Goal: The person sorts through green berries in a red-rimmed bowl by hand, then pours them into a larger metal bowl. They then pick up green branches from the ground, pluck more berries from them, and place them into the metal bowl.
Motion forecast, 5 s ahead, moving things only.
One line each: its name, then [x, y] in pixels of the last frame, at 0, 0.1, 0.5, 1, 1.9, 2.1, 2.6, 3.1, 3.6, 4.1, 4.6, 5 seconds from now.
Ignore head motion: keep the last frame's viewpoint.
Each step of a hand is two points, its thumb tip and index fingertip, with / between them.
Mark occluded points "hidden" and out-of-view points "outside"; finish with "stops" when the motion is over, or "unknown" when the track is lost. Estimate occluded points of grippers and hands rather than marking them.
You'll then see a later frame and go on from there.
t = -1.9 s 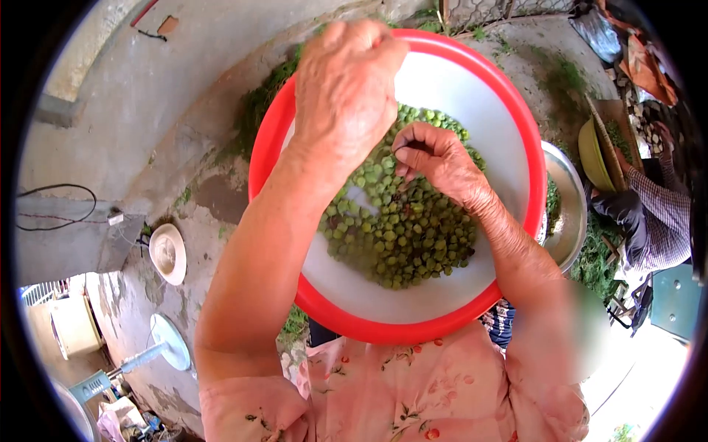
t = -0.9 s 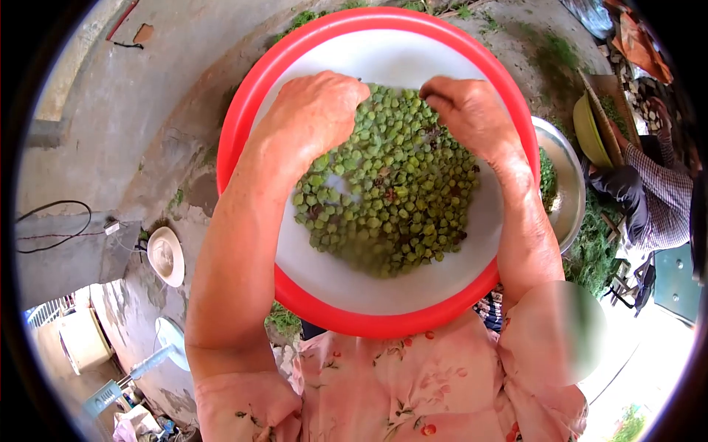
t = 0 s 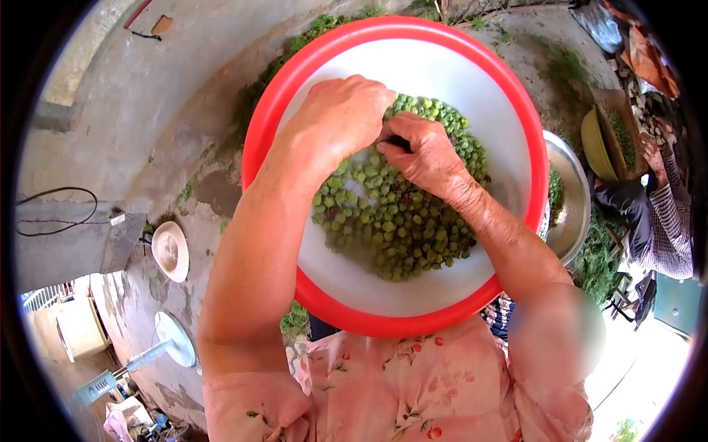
left hand: [365, 118]/[368, 110] [368, 123]/[365, 112] [391, 126]/[380, 118] [373, 114]/[382, 101] [378, 115]/[382, 100] [378, 119]/[383, 104] [379, 121]/[384, 105] [403, 126]/[402, 110] [408, 123]/[398, 119] [383, 113]/[391, 100] [391, 71]/[393, 56] [389, 72]/[387, 58]
right hand: [386, 149]/[388, 141] [396, 137]/[397, 130] [446, 94]/[445, 92] [462, 113]/[464, 111] [453, 132]/[445, 123] [442, 149]/[430, 136] [440, 143]/[432, 143] [437, 118]/[434, 117] [446, 107]/[442, 106] [528, 82]/[526, 69] [386, 213]/[368, 208] [391, 157]/[369, 142]

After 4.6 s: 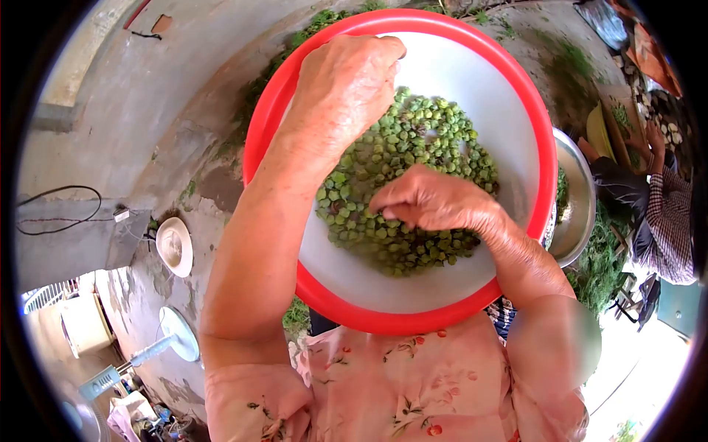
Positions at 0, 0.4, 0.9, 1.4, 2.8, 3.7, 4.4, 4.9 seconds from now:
left hand: [389, 65]/[391, 50] [387, 66]/[385, 52] [385, 70]/[384, 68] [379, 79]/[383, 77] [378, 86]/[380, 85] [374, 94]/[376, 90] [377, 90]/[369, 88] [378, 91]/[374, 83]
right hand: [386, 208]/[367, 204] [391, 152]/[369, 137] [370, 200]/[364, 192] [359, 205]/[359, 204] [347, 208]/[334, 201] [355, 199]/[348, 192] [345, 220]/[344, 213] [334, 346]/[318, 335]

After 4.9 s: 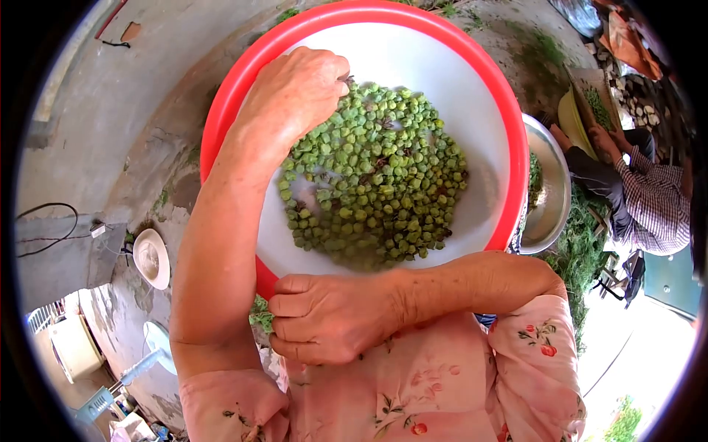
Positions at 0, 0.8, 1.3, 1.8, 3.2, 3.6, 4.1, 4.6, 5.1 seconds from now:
white plastic bowl with red rim: [365, 166] [374, 165] [374, 167] [380, 169] [387, 166] [367, 162] [360, 157] [374, 157] [352, 139]
batch of green berries: [373, 177] [389, 173] [391, 178] [390, 176] [404, 177] [379, 171] [375, 170] [395, 173] [353, 153]
left hand: [338, 84]/[335, 76] [325, 48]/[326, 30] [317, 45]/[317, 30] [276, 44]/[266, 20] [268, 279]/[278, 252] [283, 304]/[271, 280] [292, 301]/[275, 257] [287, 303]/[285, 262] [258, 267]/[248, 234]
right hand: [309, 348]/[292, 337] [430, 219]/[421, 203] [518, 157]/[525, 135] [511, 152]/[515, 132] [509, 143]/[521, 111] [511, 150]/[505, 122] [530, 158]/[527, 114] [519, 142]/[521, 110] [455, 231]/[486, 189]

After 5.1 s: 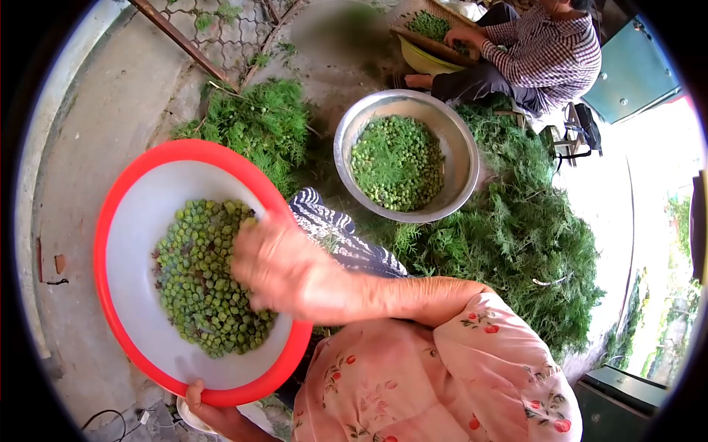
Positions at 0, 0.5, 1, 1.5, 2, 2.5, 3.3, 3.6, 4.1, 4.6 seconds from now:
white plastic bowl with red rim: [204, 272] [201, 269] [190, 235] [290, 141] [372, 191] [368, 169] [433, 146] [458, 133] [343, 80] [167, 228]
batch of green berries: [215, 277] [214, 276] [201, 246] [286, 158] [374, 189] [373, 166] hidden hidden hidden hidden
left hand: [204, 387]/[191, 370] [180, 373]/[170, 355] [144, 348]/[141, 327] [220, 293]/[214, 284] [232, 290]/[220, 282] [239, 281]/[228, 273] [247, 277]/[234, 269] [247, 278]/[235, 270] [231, 284]/[220, 274] [174, 310]/[185, 291]
right hand: [271, 302]/[248, 268] [292, 316]/[291, 312] [268, 296]/[268, 292] [327, 208]/[321, 204] [391, 230]/[396, 219] [379, 207]/[388, 199] [475, 160]/[470, 155] [494, 149]/[490, 145] [376, 141]/[384, 131] [221, 272]/[208, 277]

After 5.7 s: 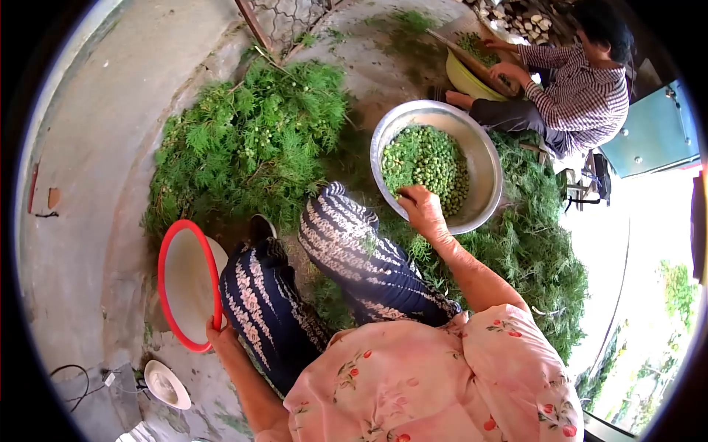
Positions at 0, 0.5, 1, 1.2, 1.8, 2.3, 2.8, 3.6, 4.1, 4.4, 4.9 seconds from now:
white plastic bowl with red rim: [194, 285] [209, 267] [221, 227] stops
left hand: [211, 315]/[215, 310] [230, 293]/[236, 291] [158, 239]/[160, 239] [223, 160]/[217, 159] [262, 144]/[258, 147] [292, 138]/[289, 144] [291, 170]/[290, 160] [249, 178]/[246, 171] [230, 198]/[229, 186] [226, 216]/[225, 201] [242, 208]/[241, 193]
right hand: [398, 200]/[398, 194] [398, 201]/[398, 207] [383, 177]/[384, 173] [390, 167]/[395, 163] [418, 135]/[428, 126] [415, 192]/[421, 181] [430, 191]/[423, 174] [420, 171]/[413, 160] [317, 171]/[310, 162] [324, 219]/[316, 205] [372, 287]/[380, 273]

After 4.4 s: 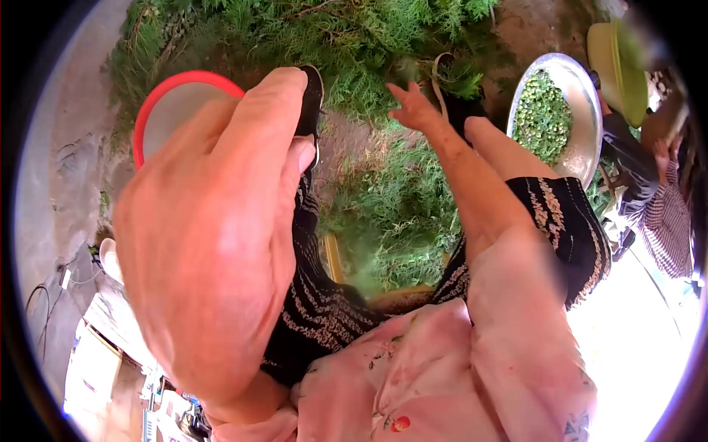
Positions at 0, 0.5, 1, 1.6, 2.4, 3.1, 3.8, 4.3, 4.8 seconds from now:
left hand: [277, 145]/[284, 83] [353, 140]/[355, 79] [370, 142]/[382, 82] [378, 146]/[392, 86] [393, 151]/[398, 89] [384, 159]/[392, 98] [385, 162]/[390, 98] [387, 162]/[399, 94] [398, 167]/[412, 94]
right hand: [392, 115]/[388, 89] [401, 215]/[417, 202] [388, 249]/[389, 242] [398, 190]/[400, 181] [427, 204]/[430, 193] [447, 173]/[464, 155] [408, 194]/[412, 180] [411, 191]/[418, 176] [369, 186]/[401, 148]

